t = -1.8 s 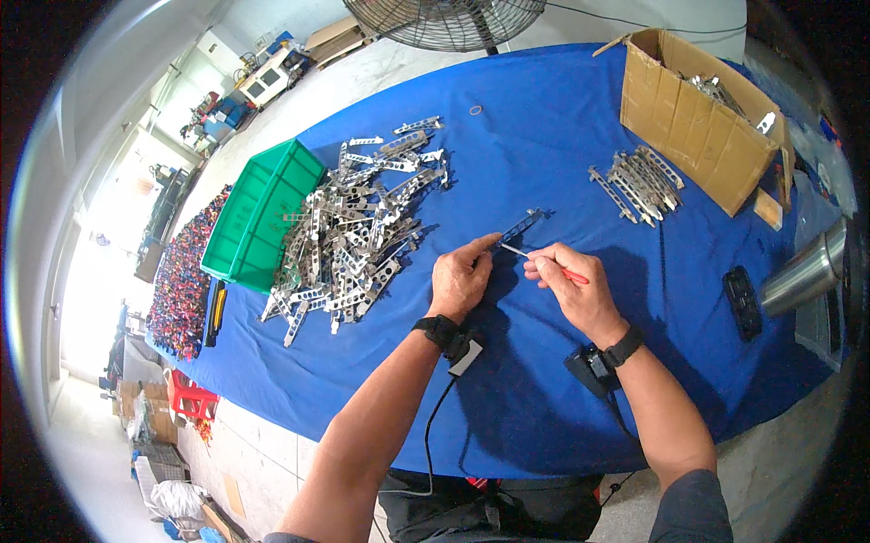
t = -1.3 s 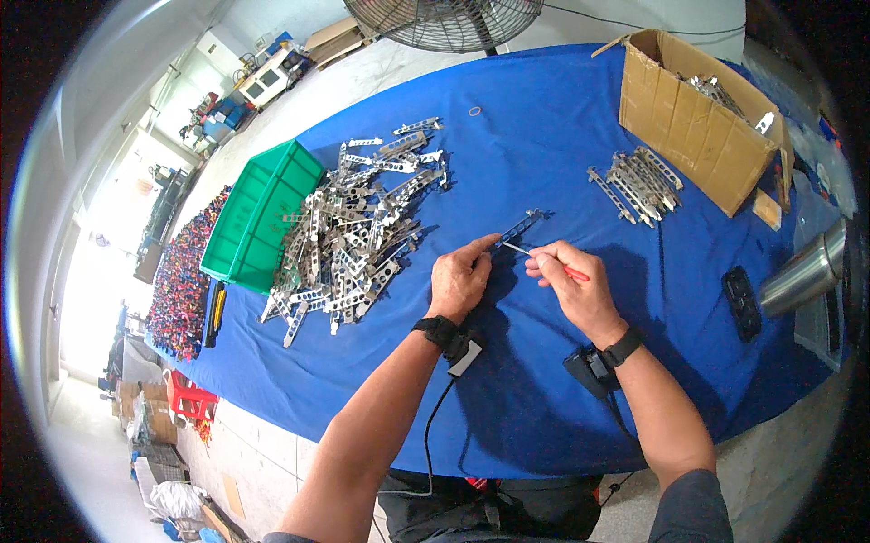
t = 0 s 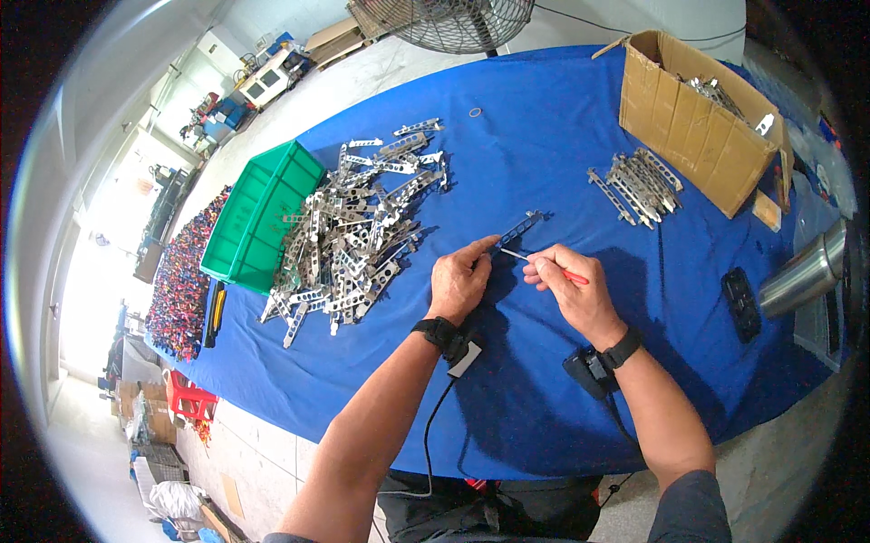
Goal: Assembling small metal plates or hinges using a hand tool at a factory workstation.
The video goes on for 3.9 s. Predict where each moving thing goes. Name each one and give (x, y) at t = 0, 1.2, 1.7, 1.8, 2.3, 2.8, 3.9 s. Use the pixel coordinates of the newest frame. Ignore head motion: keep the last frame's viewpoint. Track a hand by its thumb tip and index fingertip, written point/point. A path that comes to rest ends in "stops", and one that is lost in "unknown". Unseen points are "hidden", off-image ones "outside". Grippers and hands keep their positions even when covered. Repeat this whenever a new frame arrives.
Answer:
small hand file with red handle: (545, 266) (549, 262) (638, 230) (609, 232) (593, 234) (639, 219) (603, 229)
perforated metal hinge plate: (515, 232) (519, 229) (576, 220) (553, 220) (557, 228) (612, 201) (617, 197)
left hand: (487, 257)/(493, 238) (491, 256)/(495, 238) (501, 262)/(497, 248) (497, 262)/(495, 248) (502, 263)/(500, 250) (496, 259)/(497, 247) (383, 243)/(363, 212)
right hand: (543, 256)/(532, 264) (542, 256)/(534, 260) (649, 205)/(637, 230) (627, 206)/(616, 234) (604, 211)/(595, 232) (656, 196)/(639, 214) (622, 206)/(607, 230)

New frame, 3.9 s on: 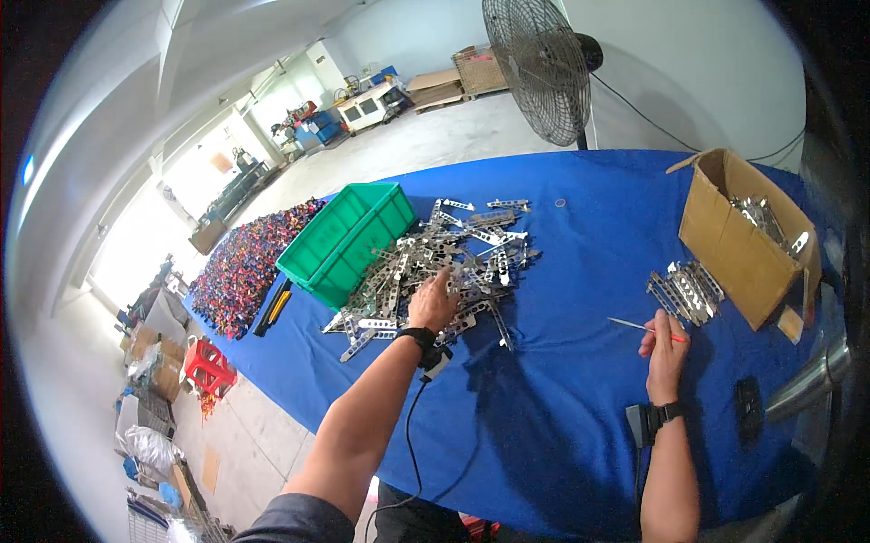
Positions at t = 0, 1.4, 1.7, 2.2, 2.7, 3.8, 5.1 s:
small hand file with red handle: (646, 329) (632, 332) (617, 330) (602, 326) (608, 326) (610, 323) (612, 320)
left hand: (459, 299)/(448, 266) (543, 320)/(544, 308) (544, 317)/(552, 308) (540, 311)/(548, 302) stops
right hand: (665, 311)/(649, 330) (649, 317)/(631, 332) (628, 322)/(614, 325) (607, 319)/(599, 321) (610, 321)/(602, 319) stops

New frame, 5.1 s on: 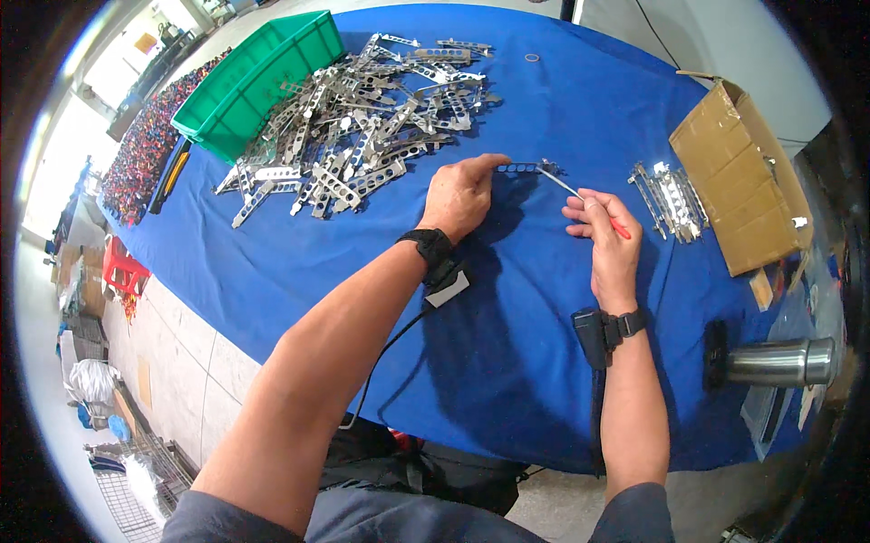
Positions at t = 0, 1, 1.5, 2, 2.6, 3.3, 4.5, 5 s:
right hand: (591, 197)/(577, 192) (589, 196)/(576, 192) (589, 197)/(575, 193) (590, 200)/(578, 194) (595, 198)/(579, 194) (595, 196)/(578, 194) (617, 198)/(594, 192) (594, 223)/(581, 206)

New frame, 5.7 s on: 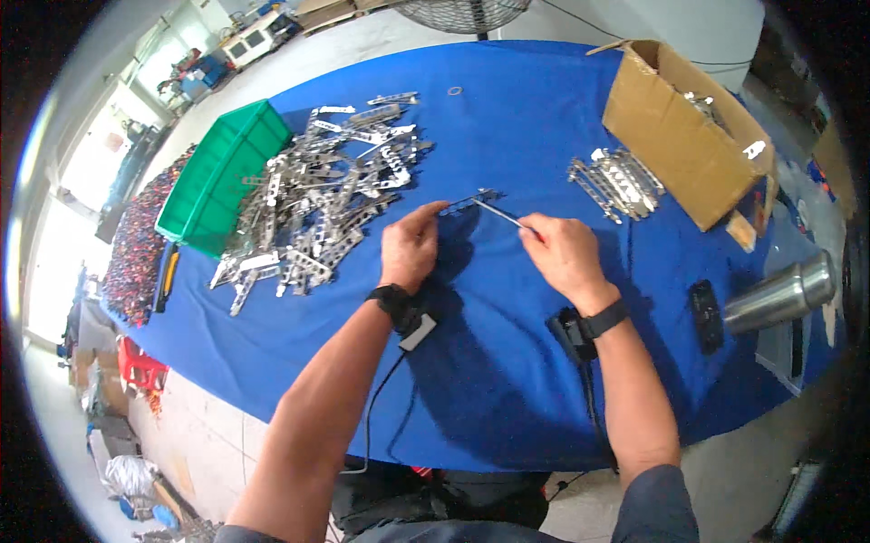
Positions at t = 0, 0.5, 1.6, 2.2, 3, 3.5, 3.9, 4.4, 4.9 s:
right hand: (524, 229)/(530, 232) (529, 226)/(527, 221) (532, 212)/(519, 214) (532, 205)/(520, 211) (532, 212)/(517, 214) (533, 211)/(518, 214) (532, 210)/(515, 213) (530, 213)/(516, 216) (525, 214)/(511, 217)

